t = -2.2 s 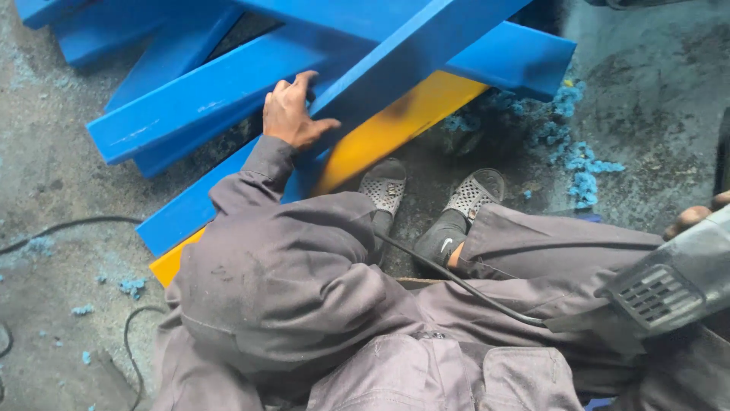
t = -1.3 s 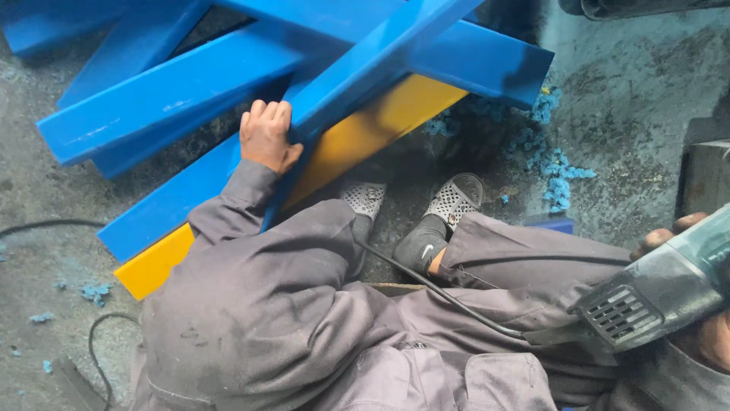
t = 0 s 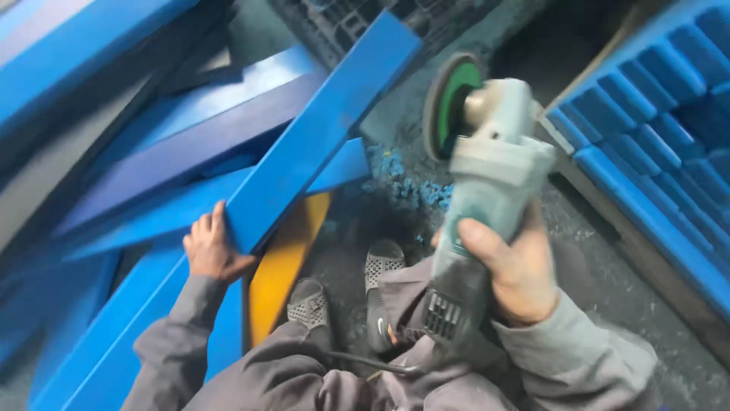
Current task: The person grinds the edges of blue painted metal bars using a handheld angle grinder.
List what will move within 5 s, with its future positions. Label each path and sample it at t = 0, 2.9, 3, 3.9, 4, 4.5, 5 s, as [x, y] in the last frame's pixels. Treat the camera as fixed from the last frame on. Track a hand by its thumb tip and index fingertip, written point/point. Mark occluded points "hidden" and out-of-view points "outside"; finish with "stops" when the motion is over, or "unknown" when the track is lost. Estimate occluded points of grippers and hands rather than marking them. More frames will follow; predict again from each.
angle grinder with green disc: [485, 194] [549, 236] [539, 233] [488, 202] [450, 194] [414, 200] [440, 195]
dark blue bar: [194, 148] [181, 206] [177, 208] [205, 279] [203, 286] [206, 297] [236, 276]
light blue bar: [314, 137] [484, 172] stops
left hand: [257, 254]/[219, 195] [168, 257]/[134, 201] [168, 252]/[130, 210] [207, 315]/[192, 296] [208, 308]/[184, 296] [213, 308]/[195, 302] [272, 261]/[260, 242]
right hand: [463, 220]/[474, 173] [552, 203]/[534, 194] [546, 200]/[525, 191] [493, 194]/[481, 191] [447, 212]/[450, 203] [403, 235]/[415, 190] [426, 224]/[438, 183]

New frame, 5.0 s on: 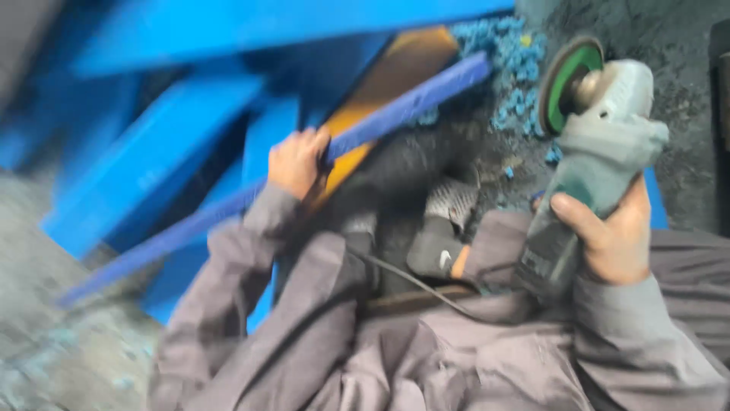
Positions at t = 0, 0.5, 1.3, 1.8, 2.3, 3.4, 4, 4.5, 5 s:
angle grinder with green disc: [593, 166] [583, 179] [531, 158] [555, 183] [410, 170] [346, 204] [450, 103] [349, 163] [328, 184]
dark blue bar: [291, 174] [286, 185] [294, 199] [249, 194] [252, 194] [242, 212] [245, 210] stops
left hand: [331, 167]/[324, 141] [286, 212]/[260, 200] [292, 214]/[271, 206] [289, 178]/[275, 161] [309, 163]/[290, 149] [272, 194]/[258, 181] [273, 199]/[255, 188] stops
right hand: [556, 198]/[593, 146] [564, 226]/[564, 175] [518, 178]/[517, 141] [533, 216]/[533, 158] [407, 216]/[438, 162] [353, 239]/[359, 190] [432, 155]/[473, 107] [362, 208]/[369, 152] [347, 222]/[350, 167]

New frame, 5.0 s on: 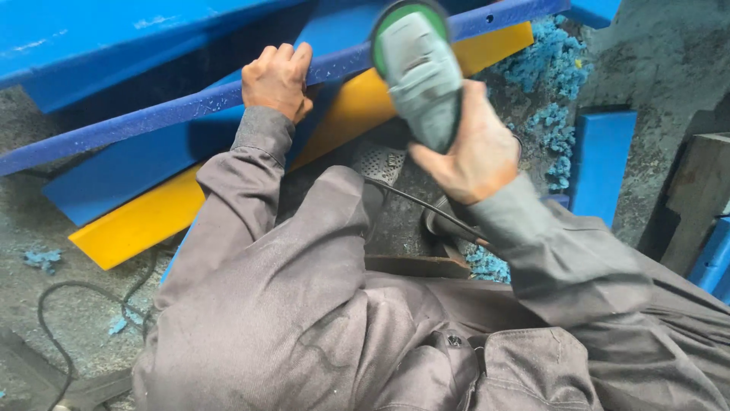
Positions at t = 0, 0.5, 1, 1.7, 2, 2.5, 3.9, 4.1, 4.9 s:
angle grinder with green disc: [425, 91] [593, 70] [525, 67] [603, 75] [662, 111] outside [494, 72] [694, 43] outside
dark blue bar: [274, 86] [266, 86] [275, 81] [292, 69] [285, 74] [405, 44] [409, 46] [416, 46] [432, 42]
left hand: [302, 93]/[300, 68] [302, 96]/[299, 71] [320, 86]/[299, 64] [327, 80]/[303, 61] [317, 85]/[297, 63] [486, 30]/outside [351, 80]/[351, 62] [349, 81]/[351, 65] [350, 79]/[358, 64]
right hand: [419, 142]/[465, 84] [543, 105]/[609, 74] [493, 117]/[557, 75] [556, 115]/[628, 89] [613, 129]/[684, 116] [702, 174]/outside [486, 145]/[547, 77] [617, 100]/[713, 64] [692, 69]/outside

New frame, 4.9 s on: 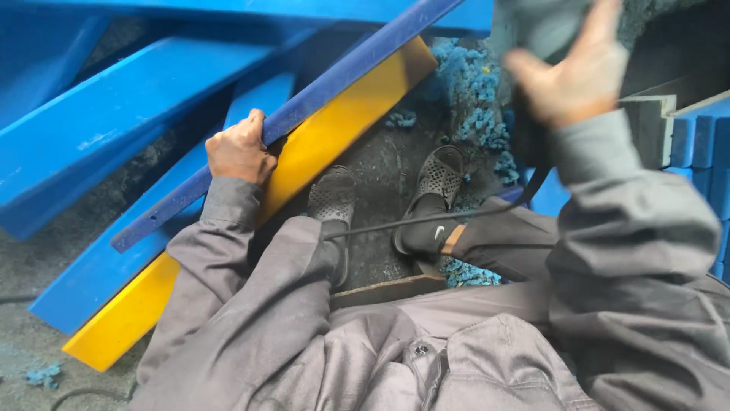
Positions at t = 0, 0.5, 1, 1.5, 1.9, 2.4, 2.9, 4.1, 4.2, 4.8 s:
angle grinder with green disc: [545, 29] [360, 94] [446, 42] [549, 10] [552, 40] [525, 49] [501, 63] [292, 210] [299, 202] [308, 201]
dark blue bar: [319, 95] [309, 87] [323, 89] [350, 64] [344, 82] [348, 58] [391, 37] [389, 82] [378, 94] [365, 102]
left hand: [259, 144]/[260, 130] [264, 143]/[259, 122] [260, 143]/[262, 129] [261, 141]/[261, 126] [277, 143]/[275, 119] [253, 157]/[243, 139] [289, 161]/[282, 135] [298, 179]/[278, 169] [305, 184]/[278, 175] [302, 188]/[278, 181]
right hand: [513, 70]/[573, 16] [384, 154]/[412, 80] [438, 115]/[497, 42] [511, 46]/[582, 0] [505, 72]/[590, 14] [493, 104]/[546, 56] [485, 122]/[533, 72] [330, 248]/[316, 194] [333, 244]/[318, 190] [328, 240]/[325, 187]

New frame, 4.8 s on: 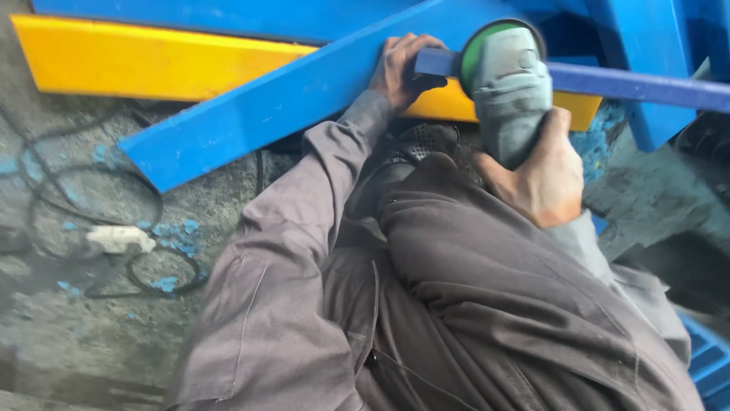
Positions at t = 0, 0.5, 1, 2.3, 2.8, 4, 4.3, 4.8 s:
angle grinder with green disc: [510, 105] [719, 173] [617, 134] [693, 94] outside [692, 300] [685, 298] [672, 290]
dark blue bar: [616, 85] [652, 94] [662, 94] [562, 36] [699, 56] outside outside outside
left hand: [444, 81]/[441, 51] [457, 84]/[454, 55] [455, 81]/[453, 53] [426, 39]/[427, 7] [530, 68]/[557, 18] unknown
right hand: [478, 154]/[542, 112] [654, 194]/[724, 189] [569, 178]/[642, 154] [641, 137]/[713, 122] outside [703, 305]/[692, 290] [695, 309]/[673, 292] [676, 297]/[665, 282]

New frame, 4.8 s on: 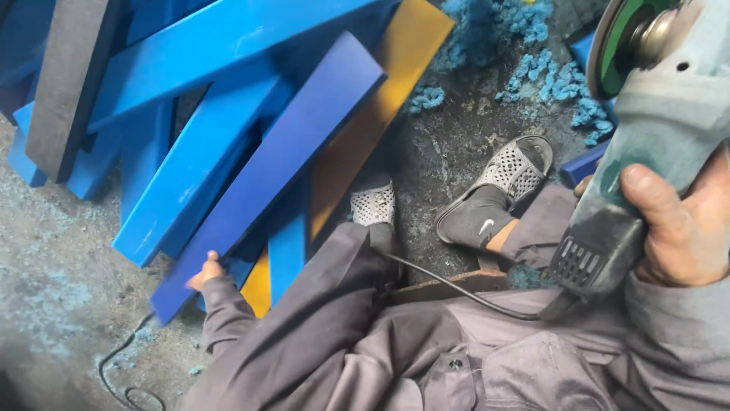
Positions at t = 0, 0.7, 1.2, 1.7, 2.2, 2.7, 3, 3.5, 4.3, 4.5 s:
angle grinder with green disc: [650, 148] [649, 166] [594, 186] [522, 199] [521, 197] [534, 188] [532, 196] [529, 186] [586, 160] [537, 152]
dark blue bar: [268, 171] [291, 179] [291, 181] [294, 223] [297, 225] [303, 225] [305, 224] [305, 228] [342, 89] [316, 129]
left hand: [202, 251]/[182, 255] [263, 227]/[252, 210] [293, 204]/[278, 191] [293, 236]/[279, 223] [294, 239]/[283, 220] [292, 244]/[280, 226] [292, 243]/[283, 225] [293, 247]/[283, 227] [346, 107]/[328, 76] [308, 146]/[288, 138]
right hand: [629, 178]/[663, 125] [629, 192]/[645, 150] [574, 215]/[599, 150] [524, 228]/[517, 161] [529, 213]/[498, 167] [529, 206]/[525, 157] [529, 222]/[519, 162] [521, 206]/[510, 157] [564, 191]/[571, 144] [515, 199]/[562, 119]

